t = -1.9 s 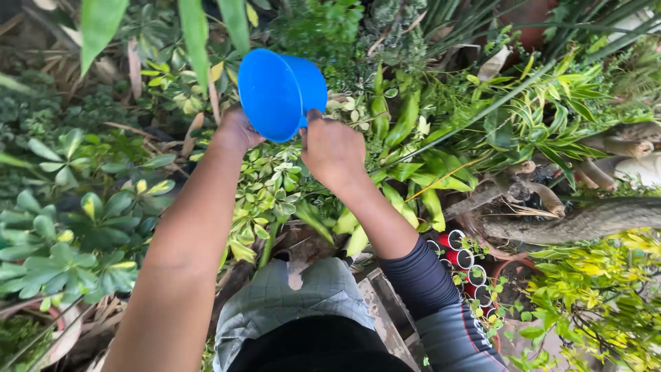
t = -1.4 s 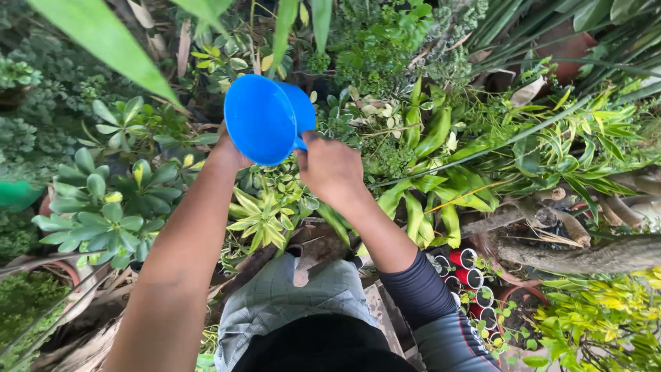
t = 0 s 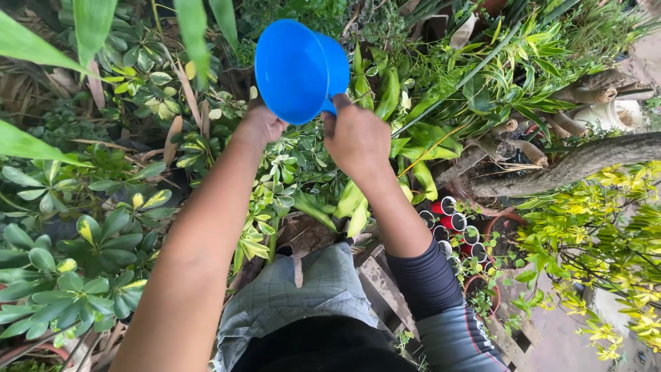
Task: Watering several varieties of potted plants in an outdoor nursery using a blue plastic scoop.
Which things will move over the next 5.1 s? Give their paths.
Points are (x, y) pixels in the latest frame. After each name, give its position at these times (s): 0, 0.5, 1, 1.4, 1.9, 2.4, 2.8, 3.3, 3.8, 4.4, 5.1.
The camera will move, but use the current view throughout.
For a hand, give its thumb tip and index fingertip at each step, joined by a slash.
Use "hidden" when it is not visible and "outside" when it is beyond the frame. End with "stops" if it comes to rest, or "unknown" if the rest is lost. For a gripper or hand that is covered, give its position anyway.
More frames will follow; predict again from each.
blue plastic scoop: (301, 71) (307, 109) (298, 137) (255, 175) (188, 242) (125, 323) (83, 256) outside (48, 85) (112, 83) (176, 98)
left hand: (285, 93)/(284, 90) (299, 117)/(303, 116) (278, 133)/(295, 127) (260, 164)/(275, 165) (149, 211)/(180, 171) (81, 281)/(94, 244) (48, 227)/(55, 201) (27, 134)/(35, 115) (110, 91)/(121, 85) (185, 105)/(181, 104) (233, 122)/(234, 124)
right hand: (328, 115)/(340, 107) (330, 149)/(341, 140) (323, 176)/(332, 166) (291, 205)/(300, 192) (248, 260)/(251, 244) (210, 311)/(200, 289) (179, 254)/(172, 237) (94, 174)/(102, 157) (116, 137)/(122, 115) (162, 143)/(172, 125) (201, 162)/(211, 146)

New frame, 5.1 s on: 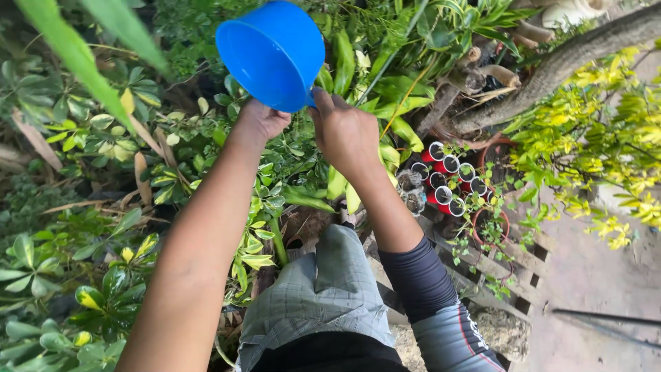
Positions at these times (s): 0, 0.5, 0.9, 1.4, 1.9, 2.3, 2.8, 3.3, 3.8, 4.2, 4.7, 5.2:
blue plastic scoop: (271, 56) (350, 68) (393, 84) (412, 95) (420, 91) (440, 96) (552, 149) (624, 272) outside (594, 345) (591, 264) (611, 137)
left hand: (280, 80)/(281, 83) (340, 96)/(340, 97) (376, 112)/(373, 112) (388, 123)/(386, 124) (378, 123)/(381, 127) (381, 132)/(382, 130) (440, 149)/(437, 135) (464, 180)/(464, 163) (412, 219)/(412, 208) (446, 238)/(446, 224) (526, 219)/(522, 195) (555, 113)/(551, 90)
right hand: (313, 111)/(316, 92) (378, 129)/(385, 113) (414, 143)/(423, 129) (433, 152)/(442, 141) (445, 159)/(450, 138) (460, 166)/(466, 143) (543, 210)/(558, 201) (587, 313)/(587, 308) outside outside (575, 313)/(564, 310) (602, 193)/(590, 193)

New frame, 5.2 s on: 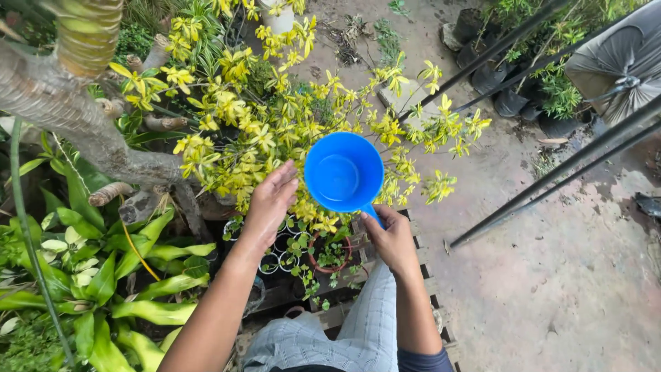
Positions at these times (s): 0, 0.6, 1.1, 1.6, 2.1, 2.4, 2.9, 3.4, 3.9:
blue plastic scoop: (344, 173) (393, 5) outside outside outside outside outside outside outside
left hand: (296, 182)/(290, 160) (311, 61)/(304, 53) (283, 9)/(282, 2) outside outside outside outside outside outside
right hand: (362, 214)/(360, 214) (426, 45)/(420, 48) outside outside outside outside outside outside outside

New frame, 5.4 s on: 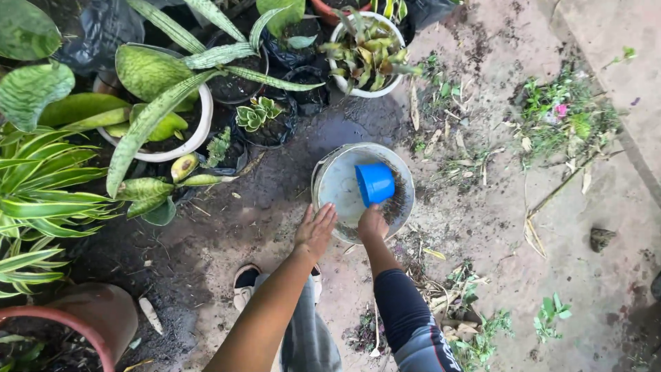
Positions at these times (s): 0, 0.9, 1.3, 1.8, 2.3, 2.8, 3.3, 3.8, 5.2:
blue plastic scoop: (375, 184) (348, 183) (324, 179) (159, 141) hidden hidden hidden hidden hidden
left hand: (325, 232)/(334, 213) (313, 232)/(319, 193) (213, 300)/(180, 243) outside unknown
right hand: (367, 209)/(371, 211) (358, 204)/(357, 225) (343, 213)/(348, 241) (221, 185)/(239, 231) outside unknown

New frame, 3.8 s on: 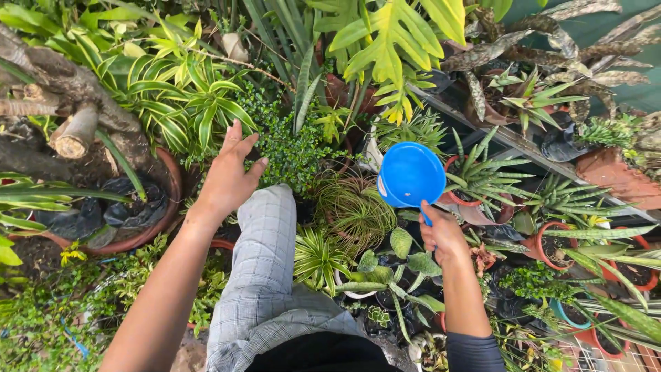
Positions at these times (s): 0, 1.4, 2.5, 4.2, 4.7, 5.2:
blue plastic scoop: (412, 176) outside outside outside outside outside
left hand: (264, 161)/(254, 133) outside outside unknown
right hand: (425, 202)/(423, 219) outside outside outside outside outside

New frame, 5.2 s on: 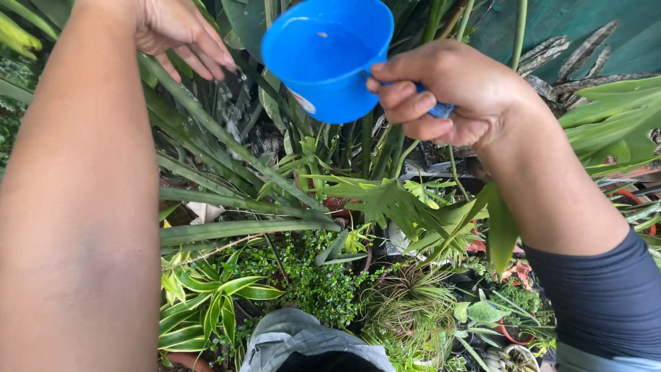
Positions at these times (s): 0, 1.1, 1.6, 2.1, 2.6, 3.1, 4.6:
blue plastic scoop: (328, 57) (345, 35) (381, 94) (374, 55) (414, 159) (437, 158) (617, 291)
left hand: (219, 18)/(232, 28) outside (320, 43)/(322, 16) (312, 16)/(310, 23) (334, 76)/(339, 74) (394, 149)/(392, 150) (553, 170)/(542, 142)
right hand: (380, 67)/(381, 85) (381, 39)/(379, 52) (413, 96)/(407, 107) (411, 50)/(404, 61) (457, 185)/(447, 196) (473, 183)/(461, 194) outside

